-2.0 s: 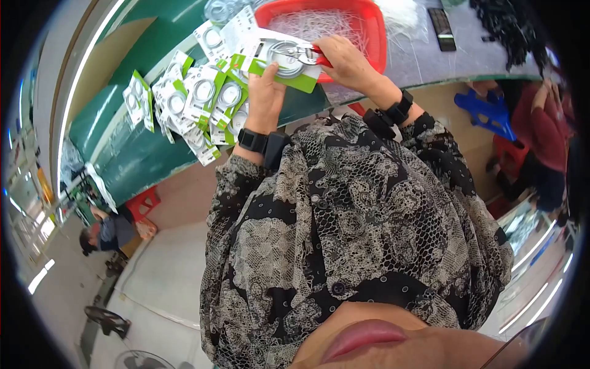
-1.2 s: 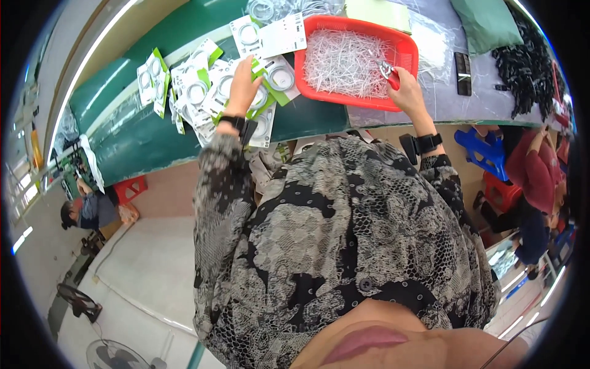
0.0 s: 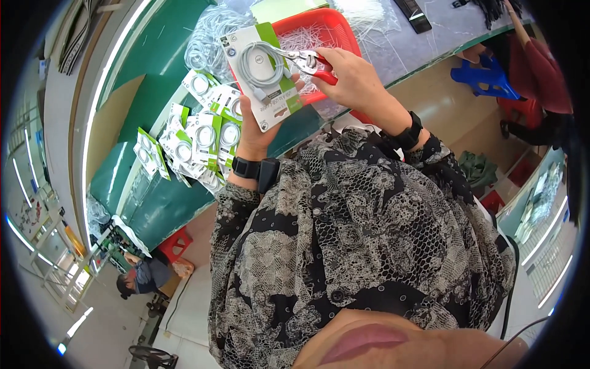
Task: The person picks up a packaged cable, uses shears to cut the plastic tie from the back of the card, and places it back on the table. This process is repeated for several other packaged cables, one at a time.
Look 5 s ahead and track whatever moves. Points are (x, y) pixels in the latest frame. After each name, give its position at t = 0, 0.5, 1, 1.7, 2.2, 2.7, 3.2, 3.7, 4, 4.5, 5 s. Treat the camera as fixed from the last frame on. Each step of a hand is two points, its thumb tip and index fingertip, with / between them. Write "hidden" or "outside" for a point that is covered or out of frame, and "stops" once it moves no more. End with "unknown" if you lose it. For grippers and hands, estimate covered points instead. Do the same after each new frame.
red-handled shears: (309, 63) (311, 59) (316, 61) (294, 38) (325, 43) (312, 56) (328, 64) (319, 67) (322, 67) (332, 79) (329, 70)
carded cable package: (262, 74) (269, 75) (272, 74) (274, 77) (254, 63) (271, 63) (292, 69) (301, 72) (303, 72) (303, 69) (285, 72)
left hand: (235, 94)/(279, 68) (256, 100)/(282, 71) (272, 105)/(272, 76) (253, 90)/(282, 71) (269, 91)/(245, 72) (281, 92)/(266, 67) (296, 94)/(284, 72) (305, 97)/(295, 73) (306, 96)/(293, 72) (303, 93)/(282, 73) (293, 96)/(270, 77)
right hand: (319, 79)/(319, 50) (319, 75)/(319, 48) (324, 71)/(319, 49) (284, 67)/(281, 52) (323, 59)/(329, 42) (326, 66)/(330, 50) (340, 76)/(344, 63) (333, 74)/(334, 60) (339, 77)/(339, 63) (351, 87)/(345, 71) (336, 83)/(340, 71)

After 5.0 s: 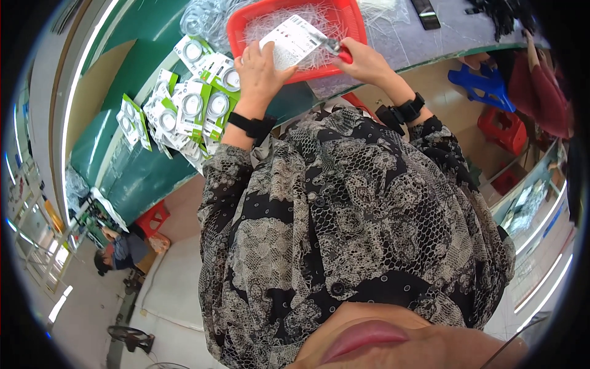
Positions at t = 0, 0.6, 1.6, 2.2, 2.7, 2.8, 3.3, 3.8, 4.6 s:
red-handled shears: (336, 48) (341, 44) (333, 58) (286, 50) (287, 40) (285, 34) (274, 32) (290, 20) (322, 7)
carded cable package: (290, 42) (233, 197) hidden hidden hidden hidden hidden hidden hidden
carded cable package: (192, 106) (192, 106) (192, 90) (229, 59) (236, 53) (238, 52) (256, 51) (262, 48) (256, 61)
left hand: (294, 68)/(273, 46) (246, 200)/(235, 204) (210, 108)/(180, 89) (237, 88)/(220, 50) (248, 82)/(217, 41) (250, 83)/(218, 43) (268, 77)/(234, 36) (271, 75)/(240, 35) (249, 68)/(260, 55)
right hand: (340, 62)/(346, 51) (331, 29)/(326, 35) (326, 66)/(328, 48) (312, 50)/(296, 28) (312, 40)/(301, 25) (307, 37)/(299, 21) (281, 37)/(279, 21) (296, 29)/(297, 12) (326, 20)/(329, 6)

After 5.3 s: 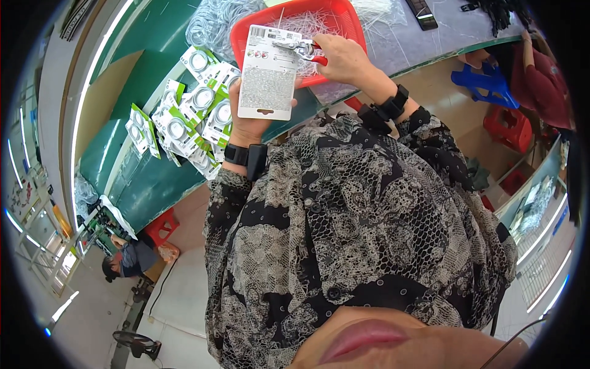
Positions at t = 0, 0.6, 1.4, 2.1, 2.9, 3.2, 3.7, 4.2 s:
red-handled shears: (306, 51) (316, 67) (319, 74) (310, 66) (322, 53) (354, 61) (307, 64) (276, 61)
carded cable package: (268, 73) (267, 68) (279, 73) (278, 80) hidden hidden hidden hidden
carded cable package: (177, 130) (177, 130) (177, 130) (177, 130) (177, 130) (179, 128) (181, 114) (240, 71)
left hand: (235, 77)/(275, 59) (240, 67)/(273, 51) (256, 69)/(288, 59) (256, 80)/(282, 71) (221, 158)/(203, 160) (179, 129)/(171, 136) (178, 120)/(169, 119) (243, 73)/(223, 71)
right hand: (319, 60)/(318, 43) (331, 76)/(327, 56) (332, 84)/(330, 70) (314, 78)/(318, 66) (321, 68)/(324, 55) (350, 74)/(353, 59) (312, 80)/(310, 57) (291, 70)/(289, 48)

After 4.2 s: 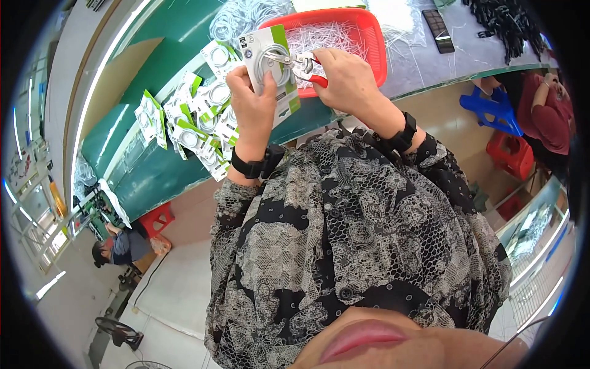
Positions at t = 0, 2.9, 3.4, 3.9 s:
red-handled shears: (304, 66) hidden (532, 270) hidden
carded cable package: (271, 71) (172, 120) (82, 315) (100, 295)
left hand: (270, 74)/(250, 69) (96, 119)/(67, 98) (183, 364)/outside (152, 347)/(81, 336)

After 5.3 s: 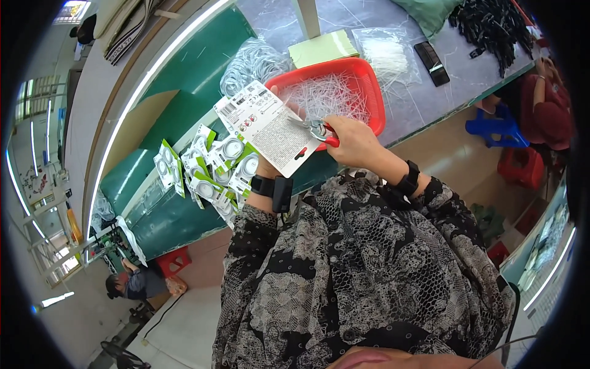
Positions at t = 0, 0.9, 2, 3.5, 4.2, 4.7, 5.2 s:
red-handled shears: (319, 130) (334, 134) (337, 132) (333, 125) (350, 120) (346, 115) (366, 130)
carded cable package: (267, 127) (305, 130) (315, 131) (311, 125) (259, 167) hidden hidden
left hand: (269, 111)/(277, 91) (304, 117)/(304, 102) (316, 119)/(314, 104) (306, 131)/(300, 115) (250, 176)/(242, 166) (254, 204)/(251, 202) (253, 143)/(234, 140)
right hand: (328, 142)/(327, 124) (346, 147)/(346, 134) (340, 145)/(340, 133) (343, 134)/(348, 123) (354, 131)/(357, 120) (350, 127)/(355, 116) (369, 141)/(372, 129)

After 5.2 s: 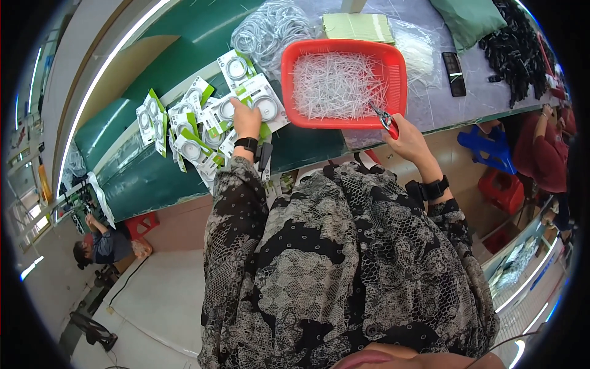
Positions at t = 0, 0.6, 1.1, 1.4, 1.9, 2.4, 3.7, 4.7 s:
red-handled shears: (386, 121) (335, 116) (350, 124) (351, 126) (365, 127) (367, 116) (382, 113) (375, 110)
carded cable package: (264, 107) (262, 96) (304, 82) (310, 86) (327, 89) (346, 97) (343, 81) (339, 80)
left hand: (255, 106)/(235, 99) (250, 92)/(280, 79) (293, 75)/(316, 67) (298, 77)/(318, 68) (318, 85)/(332, 77) (339, 96)/(348, 85) (325, 90)/(322, 74) (331, 93)/(318, 73)
right hand: (387, 133)/(392, 121) (349, 132)/(349, 112) (363, 139)/(363, 114) (363, 140)/(363, 120) (374, 141)/(376, 130) (372, 130)/(374, 118) (388, 129)/(394, 117) (390, 123)/(393, 112)

